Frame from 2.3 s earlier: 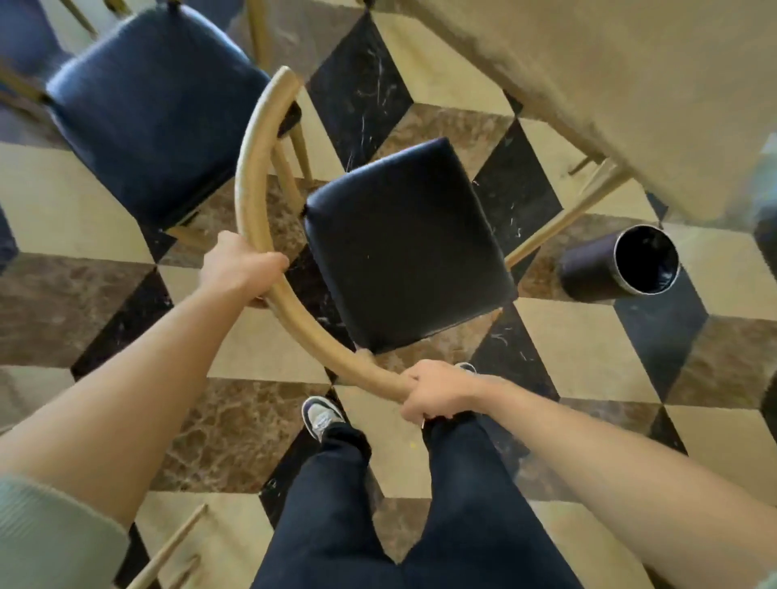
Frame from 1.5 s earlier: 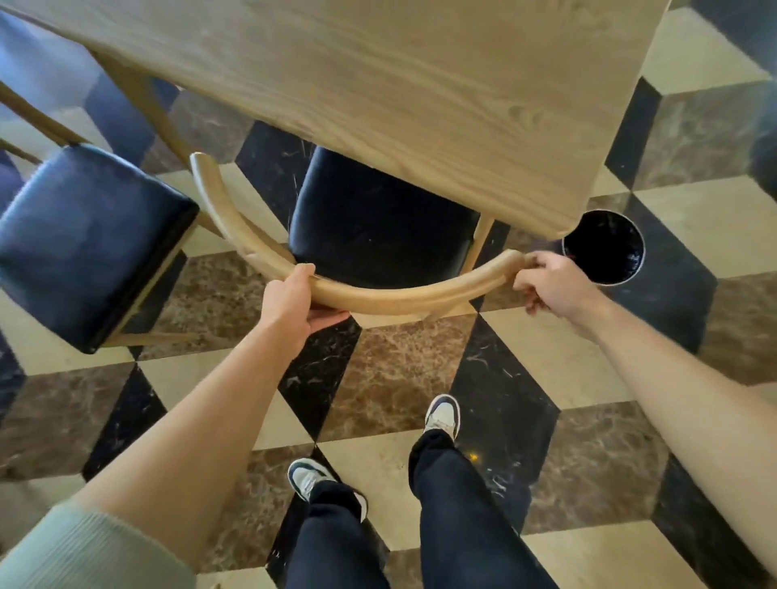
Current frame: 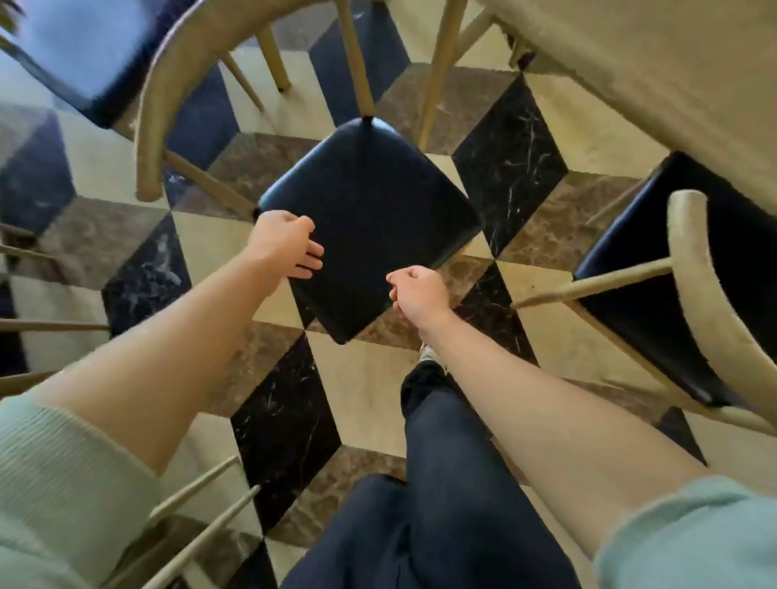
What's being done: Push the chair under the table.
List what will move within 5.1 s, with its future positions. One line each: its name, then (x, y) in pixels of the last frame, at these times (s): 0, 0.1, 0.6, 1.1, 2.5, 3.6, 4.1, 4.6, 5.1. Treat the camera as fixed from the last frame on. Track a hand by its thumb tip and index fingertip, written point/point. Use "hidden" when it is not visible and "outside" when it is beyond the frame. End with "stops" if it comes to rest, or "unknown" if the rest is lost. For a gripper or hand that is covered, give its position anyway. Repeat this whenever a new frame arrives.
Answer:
wooden chair with black seat: (364, 219) (364, 219) (340, 205) (374, 177) (494, 117) hidden outside stops
wooden chair with black seat: (85, 49) (85, 49) (85, 49) (85, 49) (85, 49) (85, 49) outside outside outside
left hand: (303, 225)/(309, 232) (240, 180)/(249, 191) (229, 11)/outside (247, 37)/(243, 16) (427, 59)/(413, 106) outside outside outside outside
right hand: (392, 275)/(384, 278) (342, 254)/(336, 258) (103, 163)/(148, 193) (218, 231)/(227, 225) (507, 137)/(487, 165) outside outside outside outside

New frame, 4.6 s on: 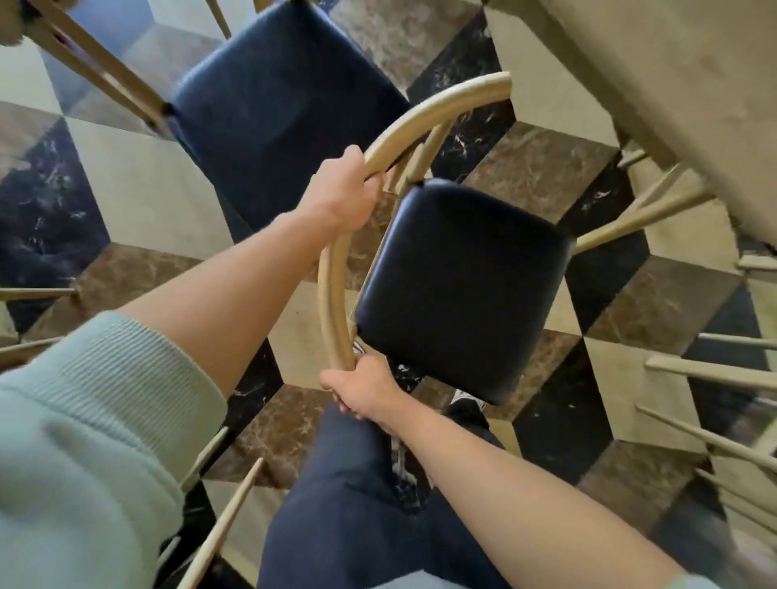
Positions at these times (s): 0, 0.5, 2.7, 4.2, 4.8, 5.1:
wooden chair with black seat: (455, 285) (497, 224) (562, 165) (533, 142) stops
wooden chair with black seat: (285, 115) (285, 115) (285, 115) (295, 127) (295, 57) (335, 56)
left hand: (380, 171)/(367, 173) (408, 200)/(383, 191) (556, 184)/(509, 188) outside outside outside
right hand: (322, 381)/(333, 390) (473, 386)/(476, 371) (666, 292)/(670, 261) outside (82, 61)/(103, 61) (330, 92)/(331, 82)

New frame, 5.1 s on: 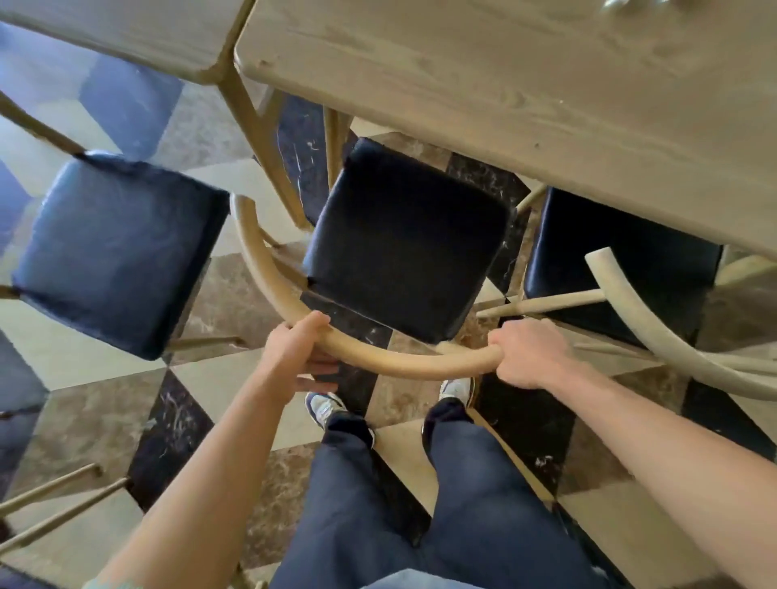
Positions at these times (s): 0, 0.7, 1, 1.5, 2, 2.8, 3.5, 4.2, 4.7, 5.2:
wooden chair with black seat: (401, 249) (419, 219) (419, 209) (424, 186) stops
wooden chair with black seat: (119, 253) (119, 253) (119, 253) (119, 253) (119, 253) (95, 231) (27, 153) (146, 133) (159, 139) (129, 143)
left hand: (331, 322)/(322, 334) (373, 260)/(366, 270) (372, 223)/(364, 236) (306, 230)/(315, 274) outside outside outside outside outside outside
right hand: (501, 366)/(495, 354) (514, 270)/(529, 279) (505, 246)/(514, 258) (428, 259)/(415, 281) (40, 301)/(47, 308) outside outside (114, 114)/(100, 116) (121, 118)/(113, 126) outside

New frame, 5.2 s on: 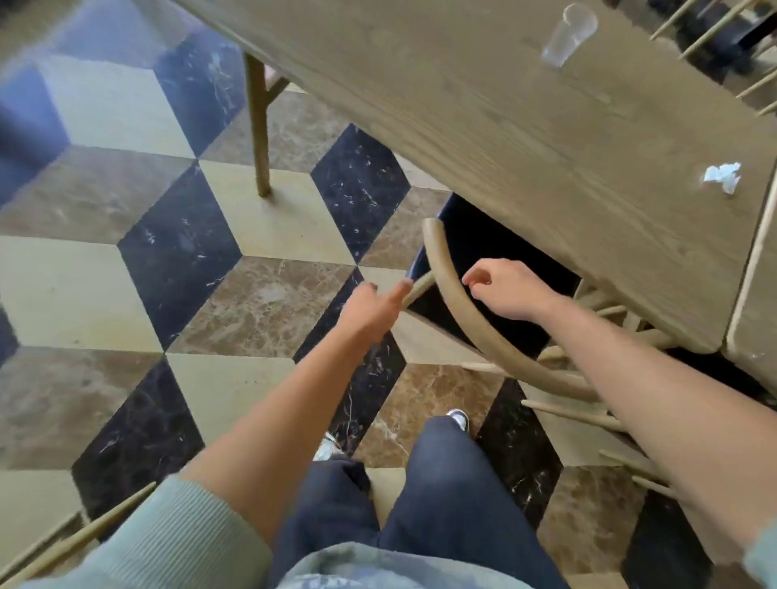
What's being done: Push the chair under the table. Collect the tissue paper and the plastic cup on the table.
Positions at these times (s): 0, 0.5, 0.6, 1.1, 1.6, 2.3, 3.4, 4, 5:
wooden chair with black seat: hidden hidden hidden outside outside outside outside (507, 22) hidden
left hand: (414, 274)/(387, 299) (45, 68)/(48, 105) outside outside outside outside outside outside unknown
right hand: (476, 287)/(465, 286) (159, 85)/(164, 85) (114, 40)/(121, 44) outside outside outside outside outside unknown

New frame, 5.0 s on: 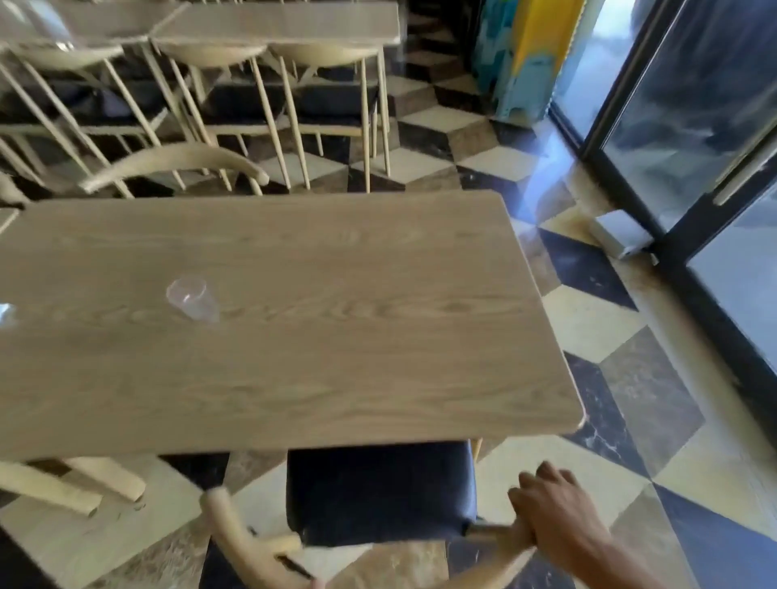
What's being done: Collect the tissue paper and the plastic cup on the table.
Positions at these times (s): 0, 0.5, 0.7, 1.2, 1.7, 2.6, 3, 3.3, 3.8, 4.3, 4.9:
clear plastic cup: (193, 299) (193, 299) (193, 299) (193, 299) (193, 299) outside outside outside outside outside outside
crumpled white tissue: (6, 313) (6, 313) (6, 313) (6, 313) (6, 313) (6, 313) (2, 297) outside outside outside outside

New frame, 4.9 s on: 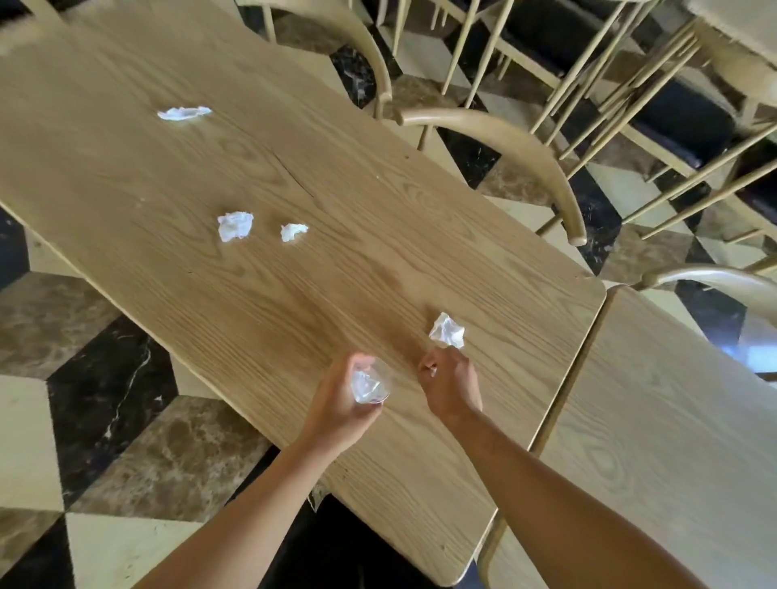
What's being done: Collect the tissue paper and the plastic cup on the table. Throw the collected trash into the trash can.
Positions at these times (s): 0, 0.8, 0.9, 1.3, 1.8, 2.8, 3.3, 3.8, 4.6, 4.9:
clear plastic cup: (369, 383) (273, 280) (256, 261) (191, 223) (113, 158) outside outside outside outside outside
long twisted white tissue: (183, 113) (183, 113) (183, 113) (183, 113) (181, 115) outside hidden hidden hidden hidden
left hand: (380, 401)/(373, 363) (270, 293)/(262, 255) (248, 268)/(241, 235) (185, 214)/(176, 189) (108, 148)/(99, 125) outside outside outside outside outside
right hand: (427, 373)/(423, 371) (288, 245)/(273, 240) (273, 226)/(258, 224) (228, 230)/(222, 212) (178, 116)/(188, 103) outside outside outside outside outside

